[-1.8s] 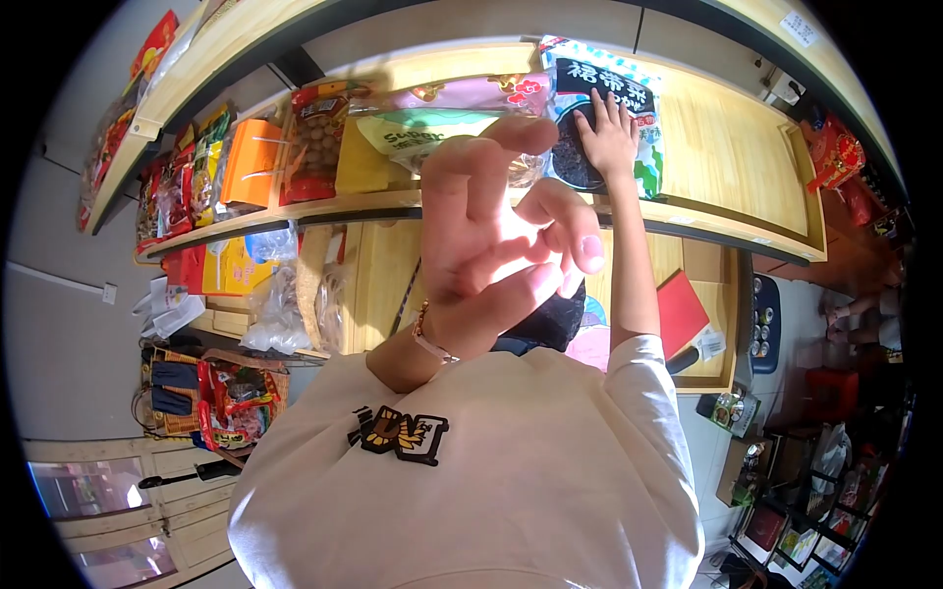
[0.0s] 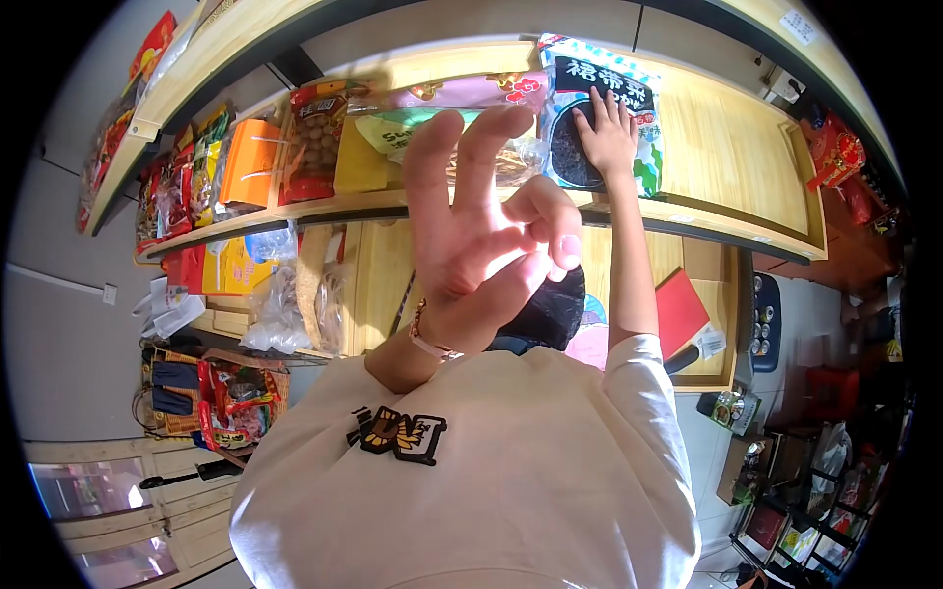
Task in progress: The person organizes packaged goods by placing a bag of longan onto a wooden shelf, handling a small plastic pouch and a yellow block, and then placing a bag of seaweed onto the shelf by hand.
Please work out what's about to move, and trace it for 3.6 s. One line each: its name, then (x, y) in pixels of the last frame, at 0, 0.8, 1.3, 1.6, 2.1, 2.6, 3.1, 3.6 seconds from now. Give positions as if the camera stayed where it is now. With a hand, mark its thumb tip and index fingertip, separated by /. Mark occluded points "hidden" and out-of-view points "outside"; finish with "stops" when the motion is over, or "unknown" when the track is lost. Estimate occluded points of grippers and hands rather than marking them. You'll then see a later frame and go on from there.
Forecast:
left hand: (538, 259)/(417, 94) (545, 241)/(487, 127) (564, 221)/(549, 97) (622, 319)/(654, 233) (589, 290)/(610, 224) (543, 283)/(534, 239) (526, 294)/(499, 273) (529, 284)/(503, 264)

